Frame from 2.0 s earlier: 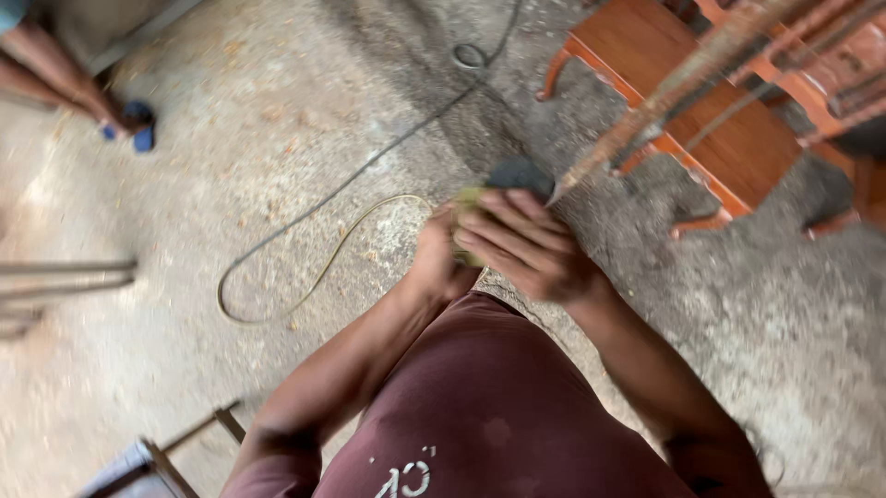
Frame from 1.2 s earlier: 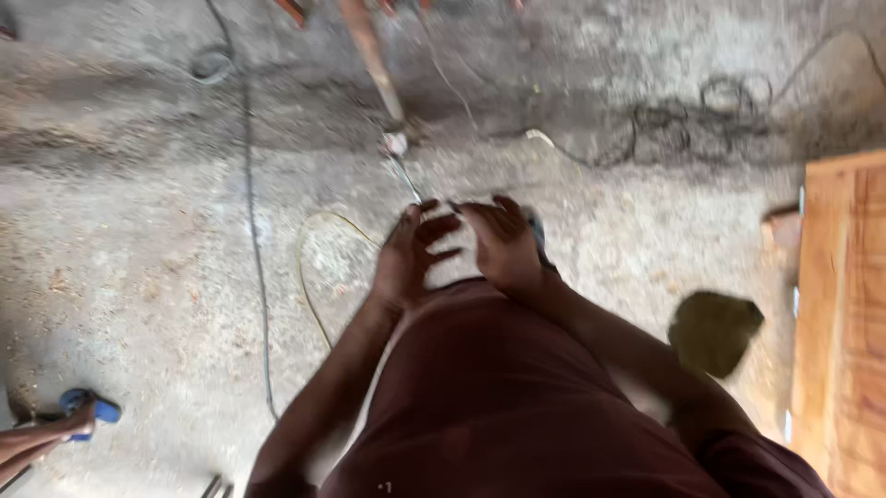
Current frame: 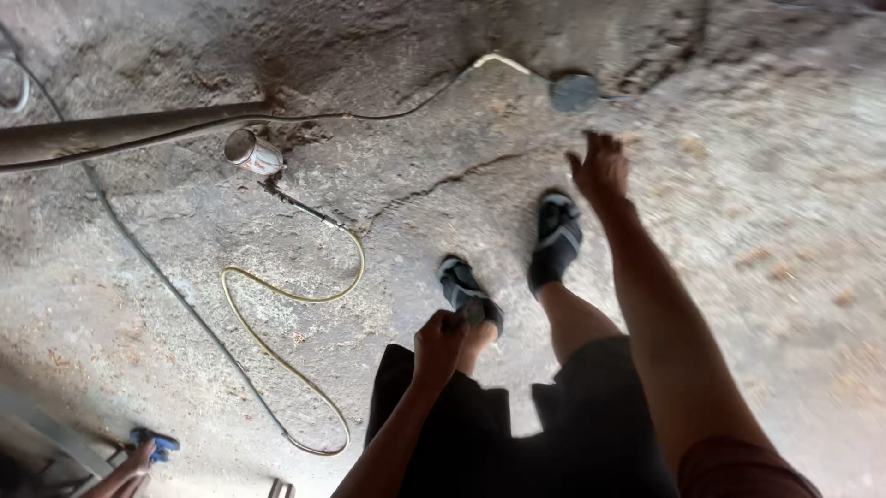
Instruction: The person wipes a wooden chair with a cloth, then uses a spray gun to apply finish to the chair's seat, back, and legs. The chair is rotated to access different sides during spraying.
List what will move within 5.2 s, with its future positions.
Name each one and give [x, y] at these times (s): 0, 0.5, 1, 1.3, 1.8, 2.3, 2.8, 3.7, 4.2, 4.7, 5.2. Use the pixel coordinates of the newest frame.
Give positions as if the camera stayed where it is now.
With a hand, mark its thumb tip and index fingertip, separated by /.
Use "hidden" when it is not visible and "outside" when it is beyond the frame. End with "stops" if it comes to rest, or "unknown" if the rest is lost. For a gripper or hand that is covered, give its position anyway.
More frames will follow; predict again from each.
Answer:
grey sandpaper disc with yellow backing: [462, 317] [475, 305] [660, 379] hidden hidden hidden [750, 350] outside outside outside outside
grey sandpaper disc with yellow backing: [573, 93] [599, 116] [720, 387] [764, 329] outside hidden hidden hidden hidden hidden hidden
left hand: [467, 321]/[459, 316] [482, 312]/[469, 308] [646, 386]/[631, 372] [680, 339]/[673, 339] [648, 288]/[619, 263] [660, 337]/[607, 299] [841, 376]/[741, 353] outside outside outside outside
right hand: [571, 158]/[590, 133] [588, 130]/[595, 122] [693, 388]/[681, 355] [747, 319]/[746, 310] [878, 11]/[879, 28] outside [758, 327]/[656, 315] outside outside outside outside

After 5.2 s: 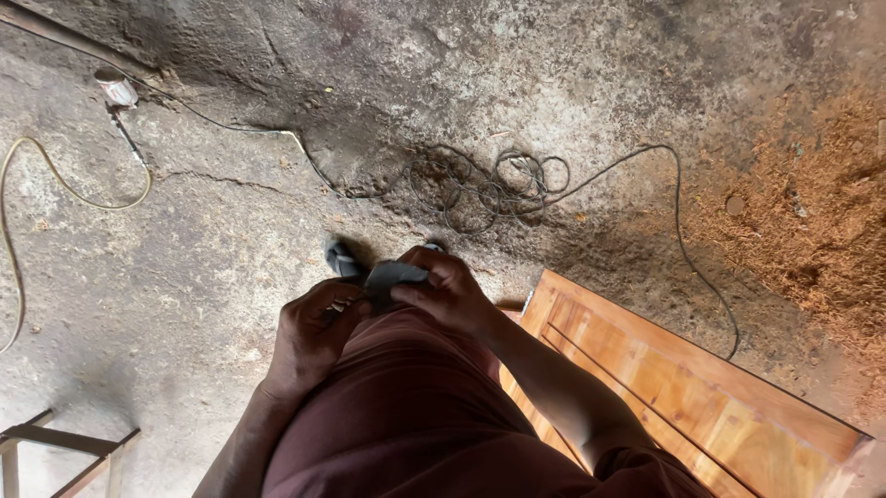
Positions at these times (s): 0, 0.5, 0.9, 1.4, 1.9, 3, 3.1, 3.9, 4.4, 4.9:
grey sandpaper disc with yellow backing: [392, 279] [518, 74] [227, 321] outside outside outside outside outside outside outside
left hand: [363, 306]/[361, 292] [261, 407]/[260, 389] [187, 465]/[190, 448] outside outside outside outside outside outside outside
right hand: [398, 288]/[400, 274] [510, 82]/[531, 51] [232, 327]/[223, 322] outside outside outside outside outside outside outside

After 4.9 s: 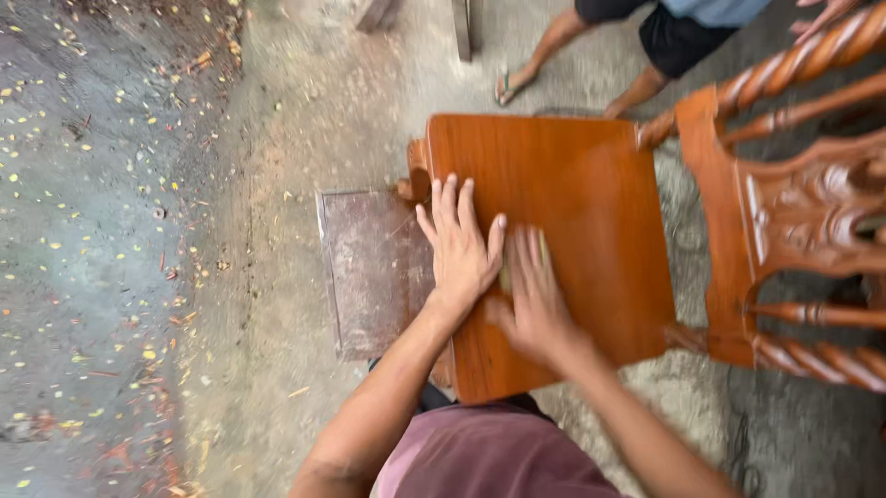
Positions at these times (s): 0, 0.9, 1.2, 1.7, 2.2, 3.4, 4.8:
grey sandpaper disc with yellow backing: [523, 260] [556, 206] [590, 163] [611, 194] [522, 383] hidden hidden
left hand: [501, 213]/[466, 175] [520, 226]/[483, 177] [532, 245]/[498, 195] [527, 299]/[507, 246] [554, 292]/[539, 245] [389, 372]/[386, 358] [465, 167]/[468, 160]
right hand: [482, 299]/[512, 236] [522, 237]/[551, 188] [541, 182]/[585, 139] [580, 198]/[623, 171] [506, 402]/[541, 354] unknown

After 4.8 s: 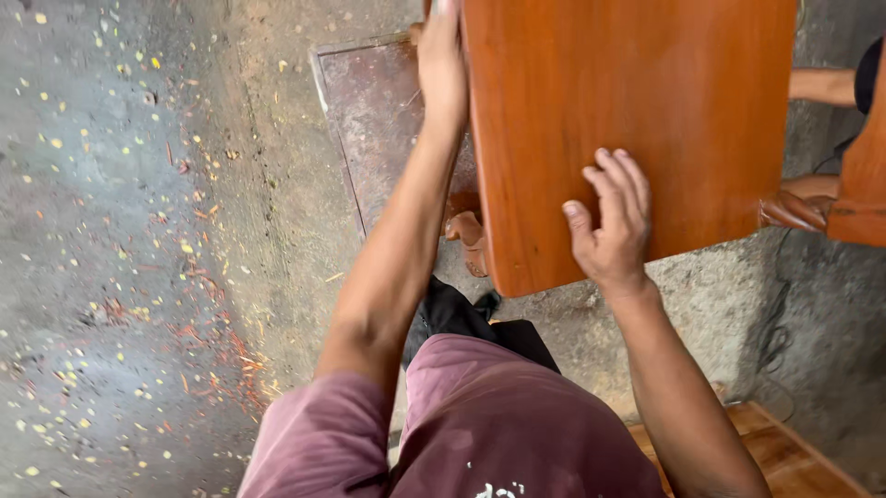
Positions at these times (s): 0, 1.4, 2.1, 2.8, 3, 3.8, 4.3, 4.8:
left hand: [438, 18]/[450, 10] outside outside outside outside outside outside outside
right hand: [564, 195]/[586, 167] [787, 469]/[790, 450] outside outside outside outside outside outside

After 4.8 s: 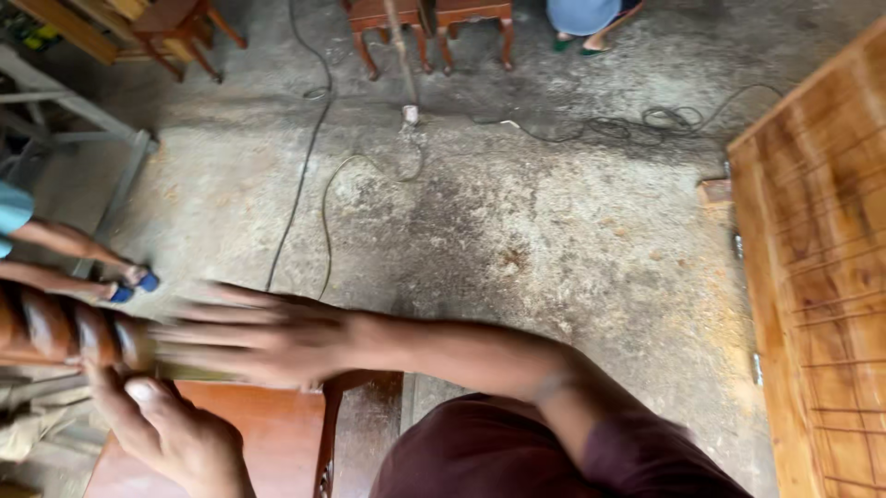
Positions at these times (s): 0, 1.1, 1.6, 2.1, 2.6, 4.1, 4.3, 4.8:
grey sandpaper disc with yellow backing: [180, 357] [504, 278] [415, 205] [371, 175] [282, 138] [345, 91] [361, 57] hidden
left hand: [147, 382]/[101, 341] [413, 270]/[402, 245] [374, 179]/[371, 162] [275, 139]/[272, 136] [175, 125]/[165, 127] [254, 113]/[257, 115] [277, 89]/[281, 89] [284, 123]/[290, 124]
right hand: [244, 364]/[217, 348] [503, 245]/[509, 246] [400, 152]/[404, 155] [335, 119]/[339, 121] [234, 100]/[237, 102] [320, 67]/[320, 74] [332, 39]/[335, 40] [367, 150]/[379, 142]

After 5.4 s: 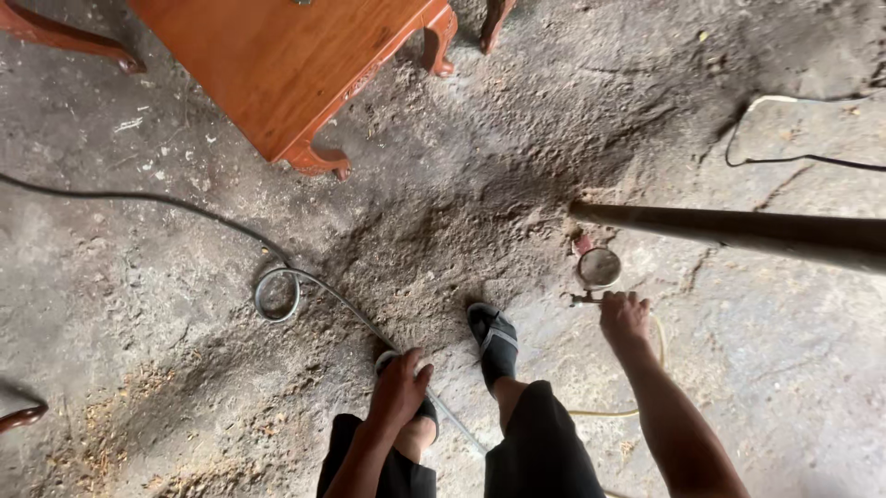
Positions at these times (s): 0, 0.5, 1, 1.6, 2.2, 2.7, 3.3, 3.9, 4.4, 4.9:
metal spray gun with paint cup: [597, 278] [557, 355] hidden hidden hidden hidden hidden hidden outside outside
left hand: [434, 367]/[423, 347] [436, 414]/[427, 385] outside outside outside outside outside outside outside outside
right hand: [607, 299]/[610, 299] [539, 359]/[538, 345] outside outside outside outside outside outside outside outside

